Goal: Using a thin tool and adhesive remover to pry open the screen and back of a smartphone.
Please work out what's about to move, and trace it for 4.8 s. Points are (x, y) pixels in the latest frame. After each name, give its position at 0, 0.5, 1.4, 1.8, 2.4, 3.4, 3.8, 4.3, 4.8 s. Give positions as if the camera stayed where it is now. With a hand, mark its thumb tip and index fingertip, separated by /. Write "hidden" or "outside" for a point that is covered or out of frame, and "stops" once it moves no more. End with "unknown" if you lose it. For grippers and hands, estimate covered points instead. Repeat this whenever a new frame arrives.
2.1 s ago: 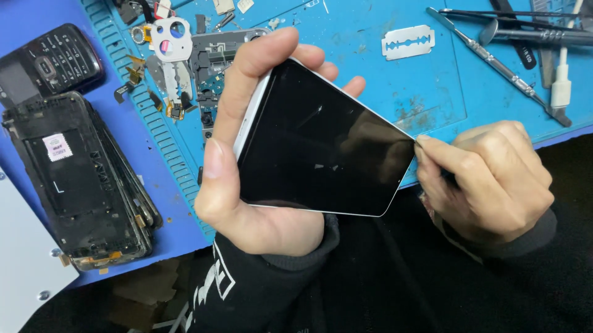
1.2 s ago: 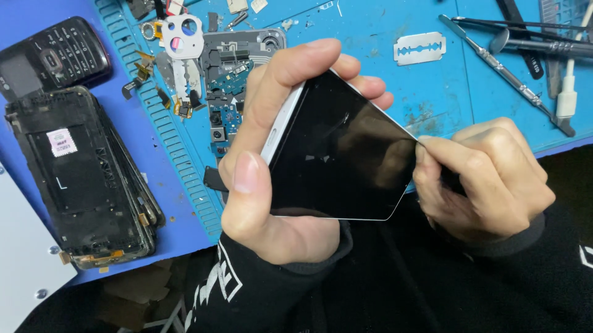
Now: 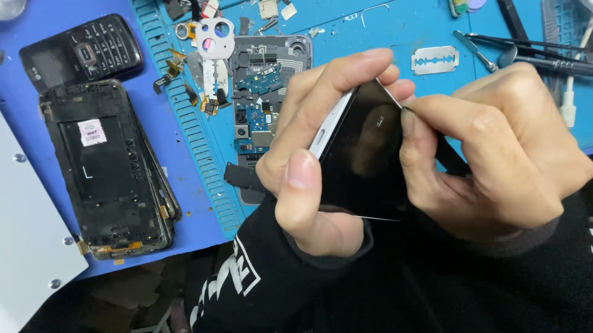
white-framed smartphone: (359, 155) (362, 160) (343, 173) (352, 185) (352, 175) (360, 141) (359, 136) (370, 138) (375, 138)
thin black plastic pry sheet: (450, 155) (446, 143) (483, 99) (491, 140) (492, 143) (492, 171) (492, 183) (479, 186) (472, 191)
left hand: (298, 163)/(371, 79) (314, 161)/(371, 70) (238, 130)/(318, 31) (243, 138)/(328, 37) (250, 138)/(330, 45) (265, 136)/(320, 71) (271, 140)/(316, 67) (283, 151)/(333, 66) (322, 152)/(355, 58)
right hand: (441, 117)/(423, 106) (437, 103)/(418, 83) (461, 94)/(481, 63) (448, 117)/(461, 100) (463, 112)/(463, 104) (456, 149)/(453, 129) (447, 147)/(452, 135) (438, 158)/(442, 142) (437, 159)/(437, 144)

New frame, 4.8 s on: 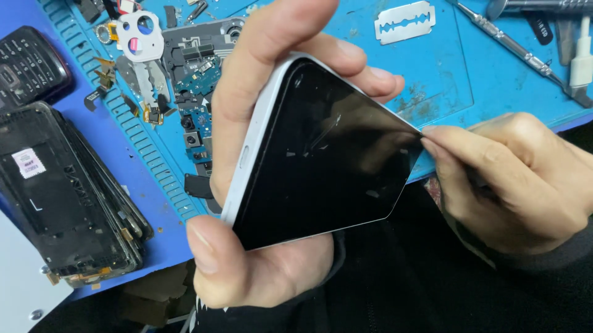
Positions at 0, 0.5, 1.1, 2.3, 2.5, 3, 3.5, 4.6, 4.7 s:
white-framed smartphone: (320, 157) (316, 170) (319, 173) (317, 179) (317, 180) (307, 183) (307, 186) (299, 196) (300, 199)
thin black plastic pry sheet: (479, 183) (472, 189) (463, 194) (454, 195) (454, 195) (453, 195) (448, 197) (425, 193) (429, 197)
right hand: (437, 144)/(433, 129) (430, 149)/(434, 135) (430, 146)/(431, 137) (413, 143)/(420, 131) (411, 143)/(418, 130) (408, 147)/(411, 130) (402, 147)/(405, 131) (381, 116)/(381, 101) (384, 123)/(385, 111)

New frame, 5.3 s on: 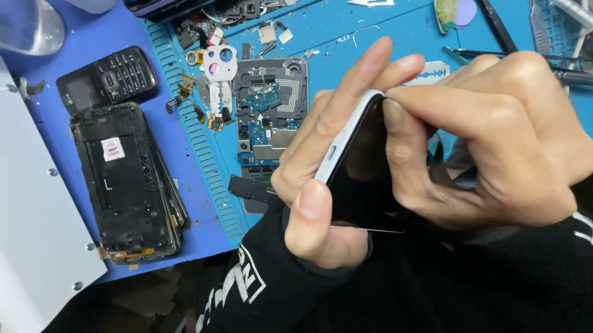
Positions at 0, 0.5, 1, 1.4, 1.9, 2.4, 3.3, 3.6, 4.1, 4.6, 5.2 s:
white-framed smartphone: (357, 166) (363, 170) (372, 164) (379, 163) (378, 164) (364, 170) (363, 221) (369, 231) (379, 213) (345, 201) (329, 167)
thin black plastic pry sheet: (447, 171) (451, 182) (466, 190) (476, 196) (473, 193) (454, 182) (454, 186) (467, 189) (474, 179) (527, 140) (543, 144)
left hand: (319, 188)/(372, 67) (313, 183)/(369, 68) (301, 176)/(359, 67) (301, 176)/(357, 70) (301, 170)/(358, 74) (304, 186)/(372, 69) (307, 231)/(378, 80) (297, 237)/(381, 71) (282, 205)/(381, 51) (203, 249)/(345, 61) (186, 100)/(335, 56)
right hand: (431, 115)/(421, 101) (413, 122)/(419, 109) (430, 142)/(433, 134) (439, 152)/(447, 148) (438, 150)/(446, 146) (422, 114)/(425, 111) (411, 114)/(418, 112) (434, 138)/(443, 132) (445, 143)/(455, 136) (501, 116)/(530, 82) (508, 107)/(518, 90)

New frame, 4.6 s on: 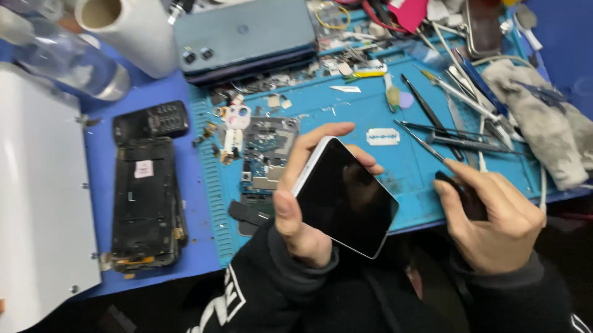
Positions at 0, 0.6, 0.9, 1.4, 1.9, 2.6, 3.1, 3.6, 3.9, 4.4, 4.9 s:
white-framed smartphone: (345, 197) (332, 192) (323, 182) (317, 184) (318, 182) (311, 180) (300, 170) (301, 164) stops
double-edge razor blade: (383, 137) (383, 137) (383, 137) (385, 134) (377, 140) (341, 137) (338, 131) (342, 130) (343, 130) (332, 133) (337, 133)
thin black plastic pry sheet: (465, 196) (479, 192) (460, 159) hidden hidden hidden hidden hidden hidden hidden (462, 166)
left hand: (270, 195)/(346, 128) (250, 138)/(340, 126) (248, 146)/(329, 119) (249, 151)/(332, 128) (250, 150)/(330, 126) (244, 175)/(335, 125) (250, 176)/(333, 123) (251, 171)/(335, 121) (257, 170)/(336, 122) (258, 183)/(333, 123) (257, 180)/(334, 124)
right hand: (447, 180)/(458, 158) (448, 172)/(450, 160) (428, 153)/(424, 124) (397, 146)/(398, 118) (391, 148)/(397, 125) (359, 139)/(366, 130) (367, 136)/(370, 132) (371, 136)/(374, 132) (372, 137)/(375, 131) (360, 138)/(360, 127) (369, 142)/(366, 138)

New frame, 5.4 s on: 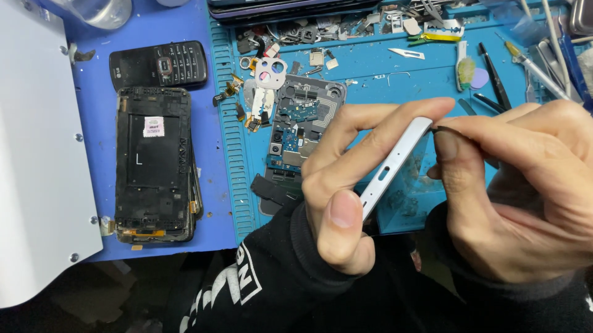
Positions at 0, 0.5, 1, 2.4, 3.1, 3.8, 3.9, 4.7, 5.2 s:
white-framed smartphone: (392, 172) (390, 170) (397, 171) (367, 153) (391, 167) (384, 172) (383, 173) (365, 162) (366, 165)
double-edge razor blade: (440, 130) (436, 131) (435, 143) (431, 174) (431, 163) (430, 170) (429, 167) (411, 157) (406, 147)
left hand: (347, 201)/(424, 117) (349, 196)/(423, 116) (345, 194)/(424, 114) (262, 124)/(341, 79) (313, 121)/(377, 85) (307, 131)/(365, 89) (305, 131)/(364, 92) (302, 129)/(368, 100) (306, 132)/(370, 101)
right hand: (451, 138)/(456, 135) (444, 135)/(451, 136) (438, 145)/(446, 130) (433, 182)/(444, 169) (436, 168)/(445, 164) (434, 175)/(442, 168) (432, 172)/(441, 168) (418, 156)/(426, 154) (416, 145)/(422, 147)

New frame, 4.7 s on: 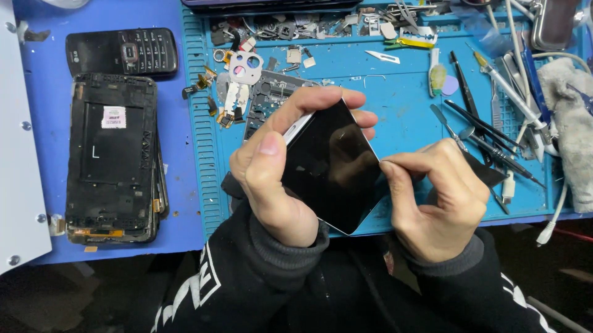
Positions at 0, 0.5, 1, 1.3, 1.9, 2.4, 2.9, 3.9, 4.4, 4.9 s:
white-framed smartphone: (332, 166) (333, 169) (342, 172) (351, 171) (338, 173) (362, 175) (367, 172) (361, 169) stops
double-edge razor blade: (382, 162) (377, 152) (380, 131) (389, 109) hidden hidden hidden (408, 115) (404, 116) (399, 123)
left hand: (268, 133)/(337, 106) (273, 136)/(339, 106) (290, 137)/(356, 110) (307, 144)/(367, 105) (283, 142)/(352, 97) (310, 145)/(364, 90) (308, 146)/(378, 100) (310, 152)/(378, 113) (313, 154)/(375, 116) (325, 149)/(374, 101)
right hand: (389, 161)/(395, 159) (386, 150)/(391, 152) (386, 130)/(396, 143) (398, 111)/(405, 122) (498, 132)/(492, 129) (425, 163)/(447, 160) (435, 149)/(446, 140) (426, 133)/(425, 128) (421, 136)/(419, 125) (421, 147)/(418, 136)

